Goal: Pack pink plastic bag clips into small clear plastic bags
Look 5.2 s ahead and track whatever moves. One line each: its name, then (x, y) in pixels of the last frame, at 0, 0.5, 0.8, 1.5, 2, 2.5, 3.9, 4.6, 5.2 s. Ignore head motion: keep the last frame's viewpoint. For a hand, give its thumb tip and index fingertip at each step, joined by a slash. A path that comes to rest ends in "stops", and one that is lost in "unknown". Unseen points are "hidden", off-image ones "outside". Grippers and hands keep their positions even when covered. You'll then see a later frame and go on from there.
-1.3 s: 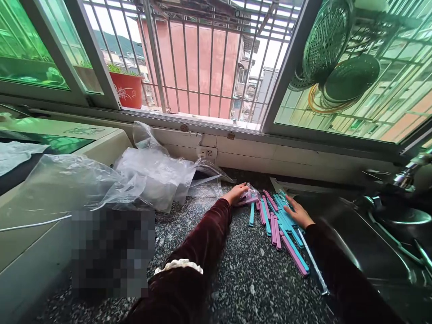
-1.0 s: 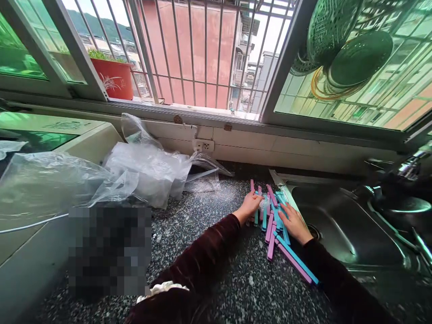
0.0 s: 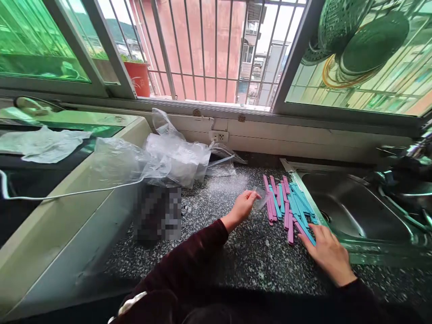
small clear plastic bag: (263, 201) (227, 209) (219, 210) (218, 207) (220, 209) (220, 217) (226, 222) (220, 240) (218, 239)
left hand: (254, 191)/(259, 198) (224, 204)/(222, 215) (215, 199)/(212, 211) (209, 197)/(208, 210) (211, 198)/(206, 211) (217, 206)/(209, 217) (223, 217)/(219, 223) (221, 212)/(218, 216) (223, 219)/(220, 223)
right hand: (298, 229)/(302, 222) (228, 210)/(228, 204) (225, 214)/(230, 217) (221, 218)/(227, 223) (226, 211)/(228, 210) (224, 211)/(227, 215) (231, 203)/(235, 209) (227, 209)/(229, 212) (227, 220)/(229, 225)

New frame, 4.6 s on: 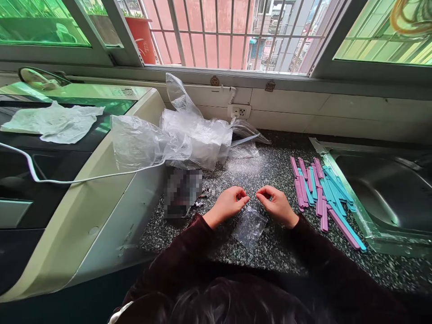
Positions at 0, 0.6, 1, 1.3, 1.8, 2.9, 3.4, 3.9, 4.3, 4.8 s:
small clear plastic bag: (250, 226) (247, 224) (248, 214) (247, 213) (247, 211) (247, 213) (246, 215) (247, 202) (245, 197) (240, 199)
pink plastic bag clip: (294, 167) (294, 167) (294, 167) (294, 167) (294, 167) (294, 167) (294, 167) (294, 167) (293, 166) (277, 158)
left hand: (248, 198)/(245, 201) (251, 205)/(247, 209) (248, 197)/(245, 201) (250, 197)/(246, 201) (248, 196)/(245, 200) (250, 200)/(248, 202) (252, 202)/(249, 205) (247, 193)/(242, 196) (243, 189)/(242, 190) (242, 184)/(241, 188)
right hand: (256, 195)/(257, 198) (255, 206)/(258, 211) (256, 202)/(258, 206) (257, 201)/(260, 208) (258, 200)/(259, 204) (258, 201)/(259, 205) (257, 201)/(260, 207) (285, 173)/(284, 175) (292, 161)/(296, 162) (273, 153)/(275, 157)

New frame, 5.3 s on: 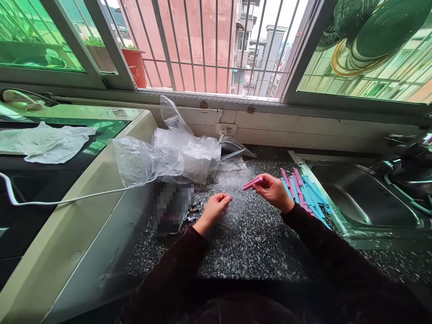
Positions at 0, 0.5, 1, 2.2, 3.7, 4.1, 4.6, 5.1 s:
small clear plastic bag: (234, 208) (231, 219) (231, 219) (237, 217) stops
pink plastic bag clip: (252, 183) (239, 204) (236, 206) (240, 201) stops
left hand: (233, 197)/(231, 202) (233, 201)/(230, 205) (235, 198)/(229, 208) (232, 197)/(234, 208) (229, 191)/(236, 207) stops
right hand: (252, 186)/(254, 185) (252, 218)/(246, 217) (249, 218)/(242, 220) (247, 204)/(244, 201) stops

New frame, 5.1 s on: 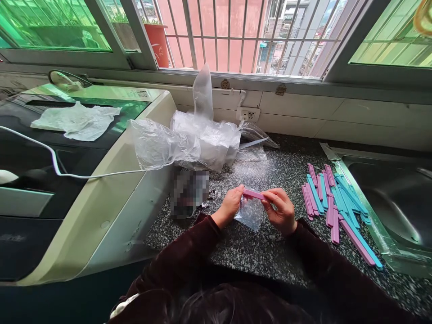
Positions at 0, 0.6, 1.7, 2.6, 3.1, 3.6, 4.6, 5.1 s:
small clear plastic bag: (249, 213) (249, 211) (245, 208) (242, 204) (241, 203) (241, 203) (252, 203) (249, 199)
pink plastic bag clip: (254, 194) (255, 195) (263, 193) (271, 192) (269, 191) (268, 191) (274, 190) (268, 194)
left hand: (247, 182)/(250, 198) (247, 182)/(249, 197) (242, 178)/(245, 194) (234, 175)/(240, 190) (232, 173)/(238, 190) (234, 174)/(238, 189) (254, 195)/(252, 196) (250, 189)/(249, 194)
right hand: (264, 199)/(260, 194) (266, 200)/(262, 195) (276, 199)/(277, 195) (285, 196)/(283, 192) (283, 195)/(282, 191) (277, 194)/(276, 192) (273, 191)/(274, 190) (267, 196)/(267, 196)

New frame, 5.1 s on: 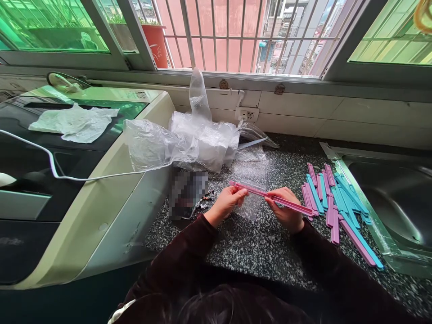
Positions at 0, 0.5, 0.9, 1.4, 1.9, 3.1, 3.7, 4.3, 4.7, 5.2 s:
pink plastic bag clip: (267, 194) (266, 196) (267, 196) (259, 194) (253, 193) (252, 193) (254, 191) (253, 195) (254, 195) (257, 191)
left hand: (249, 189)/(248, 194) (249, 189)/(243, 195) (247, 188)/(244, 194) (248, 190)/(244, 197) (249, 191)/(246, 198) (252, 194)/(250, 199) (246, 192)/(245, 193) (249, 193)/(249, 195) (249, 192)/(249, 196) (256, 201)/(251, 202)

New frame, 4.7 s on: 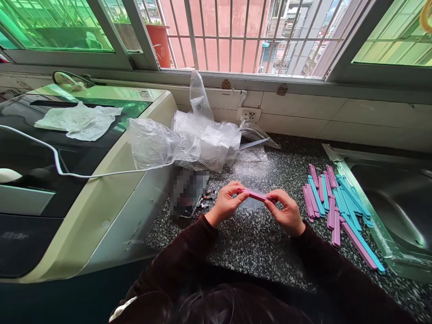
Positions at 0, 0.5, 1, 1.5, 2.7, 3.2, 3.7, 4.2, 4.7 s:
small clear plastic bag: (253, 201) (256, 200) (258, 200) (250, 198) (273, 179) (294, 158) stops
pink plastic bag clip: (255, 195) (258, 192) (259, 190) (252, 188) (279, 172) (304, 150) (304, 151) (306, 154) (306, 154)
left hand: (250, 193)/(250, 196) (257, 201)/(251, 202) (259, 202)/(251, 202) (247, 187)/(244, 189) (280, 174)/(276, 178) (292, 157)/(284, 149) (294, 160)/(292, 153) (225, 144)/(223, 141) (211, 145)/(210, 142)
right hand: (265, 200)/(265, 200) (271, 198)/(271, 198) (271, 194)/(270, 195) (256, 201)/(258, 205) (286, 180)/(289, 182) (306, 157)/(308, 158) (305, 155)/(307, 157) (239, 137)/(239, 138) (215, 142)/(217, 143)

